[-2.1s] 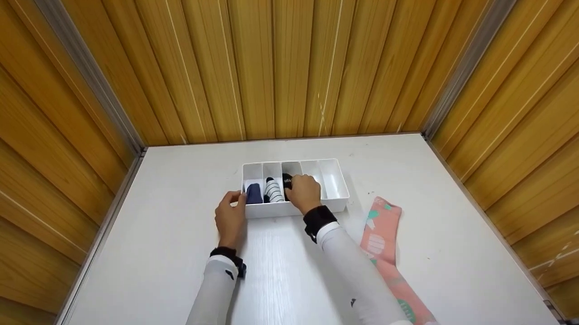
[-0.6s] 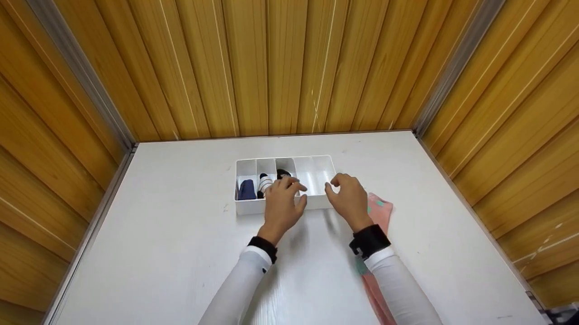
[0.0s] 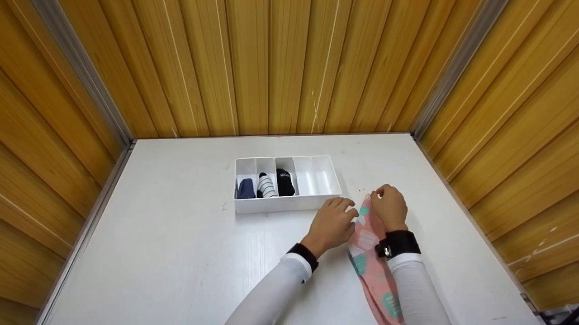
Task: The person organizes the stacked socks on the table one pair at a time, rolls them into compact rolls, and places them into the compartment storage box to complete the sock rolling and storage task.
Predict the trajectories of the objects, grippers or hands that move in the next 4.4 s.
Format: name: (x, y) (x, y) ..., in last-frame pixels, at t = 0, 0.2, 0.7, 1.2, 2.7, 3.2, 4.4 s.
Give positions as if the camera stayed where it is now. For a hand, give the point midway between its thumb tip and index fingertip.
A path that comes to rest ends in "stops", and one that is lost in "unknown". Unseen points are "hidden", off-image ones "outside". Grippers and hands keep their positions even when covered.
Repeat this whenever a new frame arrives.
pink socks with mint and white pattern: (367, 256) (368, 257) (372, 258) (370, 258) (364, 271) (358, 272) (337, 268)
left hand: (359, 222) (369, 236) (373, 244) (370, 249) (361, 263) (349, 239) (310, 246)
right hand: (379, 196) (378, 204) (376, 206) (372, 207) (342, 221) (337, 225) (322, 243)

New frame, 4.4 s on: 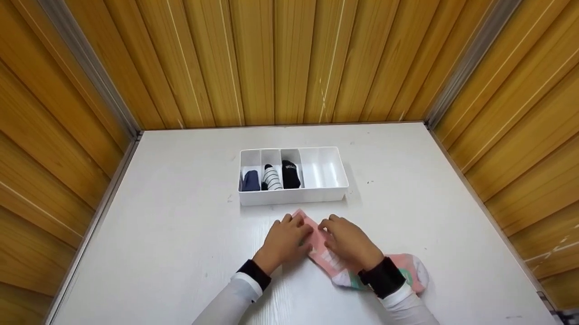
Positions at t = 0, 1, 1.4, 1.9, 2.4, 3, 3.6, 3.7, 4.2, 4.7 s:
pink socks with mint and white pattern: (338, 268) (350, 240) (343, 229) (341, 227) (338, 240) (335, 248) (342, 243) stops
left hand: (316, 239) (297, 240) (294, 254) (299, 283) (302, 293) (307, 312) (304, 303) (302, 301) (298, 297) (294, 289)
right hand: (327, 237) (306, 263) (321, 258) (326, 253) (343, 244) (342, 246) (323, 273) (318, 283) (302, 309) (308, 303)

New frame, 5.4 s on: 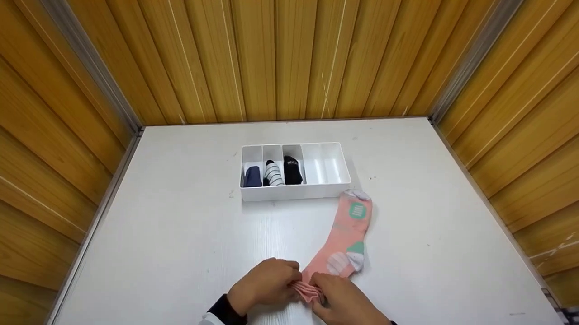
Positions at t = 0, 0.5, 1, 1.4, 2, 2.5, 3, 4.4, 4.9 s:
left hand: (300, 293) (304, 290) (307, 285) (308, 286) (308, 293) (317, 293) (317, 286) (319, 291) (321, 287)
right hand: (317, 300) (320, 293) (318, 301) (318, 307) (319, 302) (325, 299) (329, 286) (326, 294) (324, 293)

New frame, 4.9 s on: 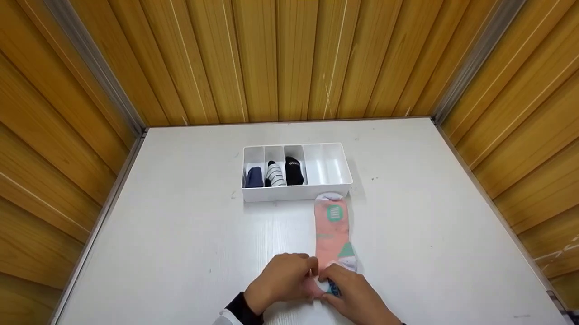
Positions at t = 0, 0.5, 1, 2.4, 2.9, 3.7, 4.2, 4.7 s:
pink socks with mint and white pattern: (333, 244) (333, 244) (331, 244) (330, 244) (330, 244) (330, 243) (323, 244) (319, 244)
right hand: (325, 294) (324, 294) (328, 292) (331, 289) stops

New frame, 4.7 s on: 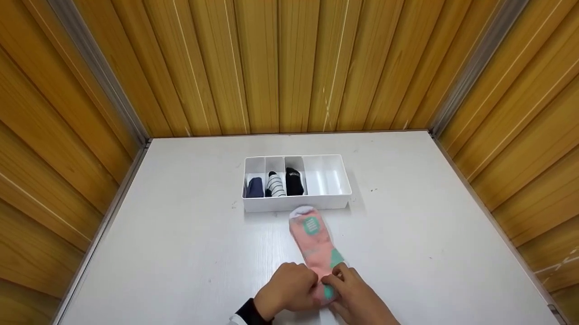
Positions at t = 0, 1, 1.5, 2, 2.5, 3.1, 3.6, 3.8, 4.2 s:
left hand: (319, 299) (323, 294) (314, 290) (318, 289) (322, 285) (319, 285) (316, 284) stops
right hand: (329, 297) (328, 290) (330, 293) (331, 289) stops

